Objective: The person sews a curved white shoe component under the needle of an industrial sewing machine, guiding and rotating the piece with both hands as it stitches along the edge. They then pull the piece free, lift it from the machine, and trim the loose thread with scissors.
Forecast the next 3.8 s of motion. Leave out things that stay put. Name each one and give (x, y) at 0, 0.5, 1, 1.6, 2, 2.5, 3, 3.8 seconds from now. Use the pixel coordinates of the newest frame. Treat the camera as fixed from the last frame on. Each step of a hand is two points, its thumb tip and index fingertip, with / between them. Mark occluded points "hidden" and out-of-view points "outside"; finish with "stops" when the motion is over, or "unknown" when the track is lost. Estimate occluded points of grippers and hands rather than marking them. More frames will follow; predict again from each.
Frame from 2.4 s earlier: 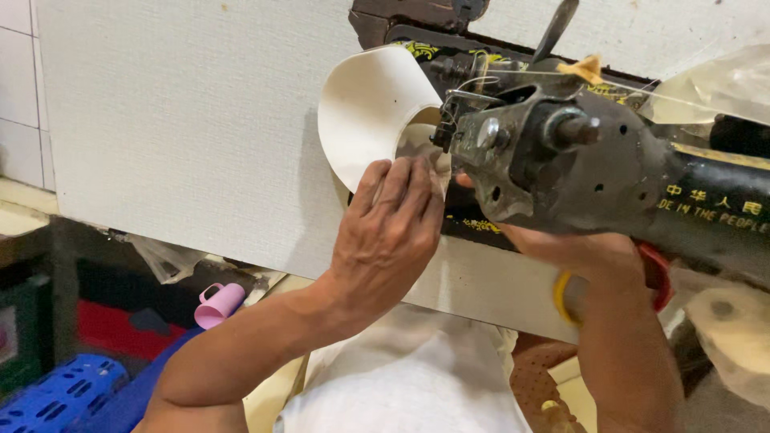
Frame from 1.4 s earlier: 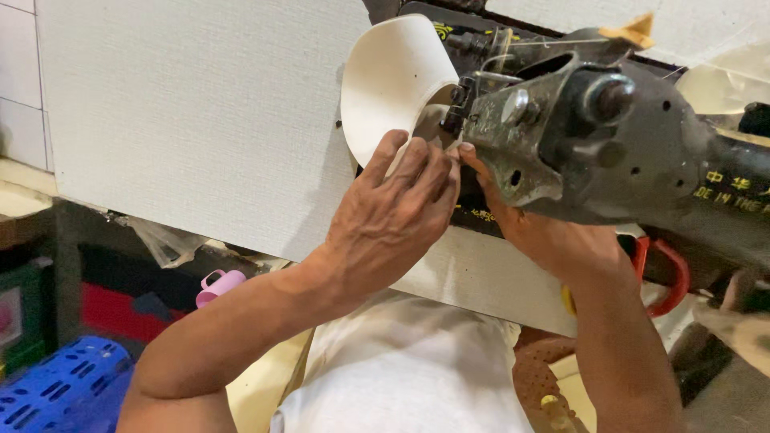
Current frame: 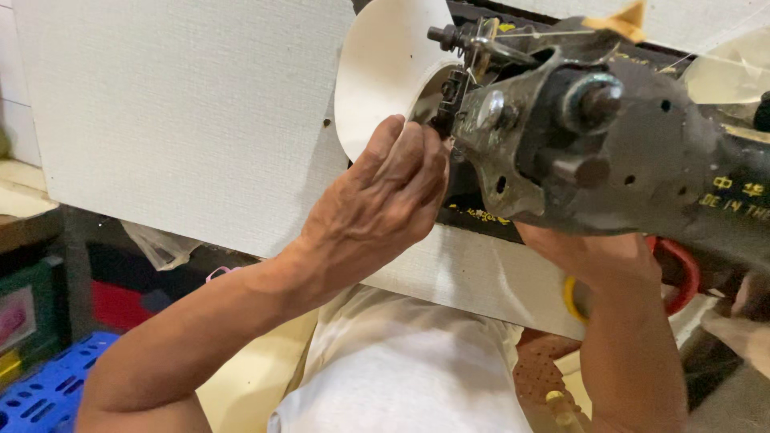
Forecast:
curved white shoe piece: (387, 75) (384, 86) (385, 90) (382, 90) (380, 90) (377, 92) (381, 92) (392, 98)
left hand: (411, 180)/(434, 142) (410, 184)/(426, 148) (419, 189)/(434, 146) (425, 188)/(438, 144) (424, 186)/(437, 144) (426, 189)/(434, 149) (430, 181)/(441, 140) (400, 140)/(374, 71)
right hand: (561, 145)/(545, 121) (511, 168)/(507, 121) (526, 159)/(511, 117) (529, 157)/(518, 118) (519, 167)/(509, 123) (492, 182)/(503, 133) (491, 181)/(498, 138) (505, 170)/(504, 130)

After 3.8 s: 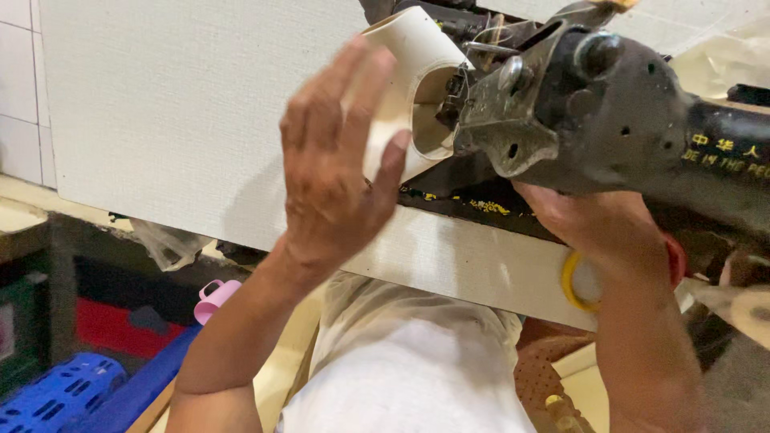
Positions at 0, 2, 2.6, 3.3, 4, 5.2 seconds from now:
curved white shoe piece: (403, 94) (327, 224) (341, 237) (332, 237) (336, 241) (313, 240)
red and yellow handled scissors: (668, 248) (668, 248) (668, 248) (668, 248) (668, 248) (424, 275)
left hand: (409, 133)/(389, 68) (302, 268)/(302, 235) (321, 249)/(330, 217) (287, 231)/(319, 203) (304, 254)/(323, 224) (285, 287)/(291, 244)
right hand: (504, 164)/(502, 125) (713, 346)/(745, 341) (372, 271)/(372, 253) (389, 272)/(393, 232) (577, 272)/(609, 262) (461, 307)/(414, 304)

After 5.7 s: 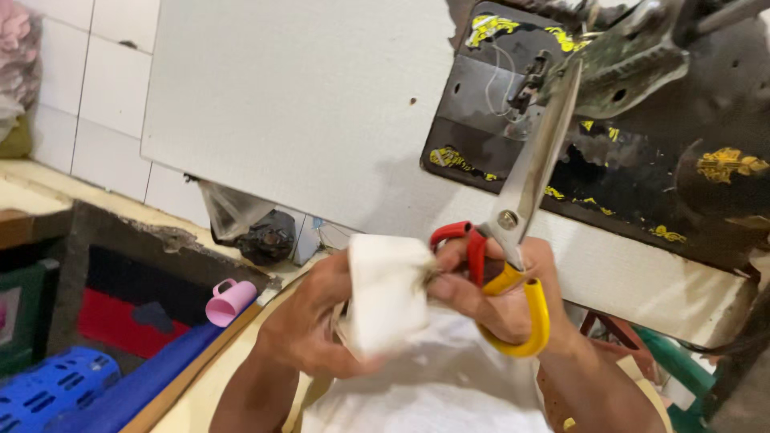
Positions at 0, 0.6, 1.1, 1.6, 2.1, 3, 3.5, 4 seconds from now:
curved white shoe piece: (387, 292) (400, 271) (401, 281) (422, 300) (408, 312) (396, 314) (386, 292) (396, 294)
red and yellow handled scissors: (508, 231) (486, 278) (562, 280) (595, 314) (526, 390) (533, 352) (470, 367) (527, 359)
left hand: (379, 335)/(398, 283) (406, 277)/(425, 264) (399, 297)/(424, 280) (430, 323)/(452, 302) (407, 318)/(429, 305) (379, 310)/(408, 305) (374, 304)/(399, 287) (414, 344)/(431, 314)
right hand: (441, 281)/(446, 268) (437, 296)/(449, 278) (488, 282)/(488, 261) (505, 301)/(504, 302) (530, 412)/(494, 362) (475, 358)/(514, 329) (523, 394)/(449, 389) (481, 387)/(512, 305)

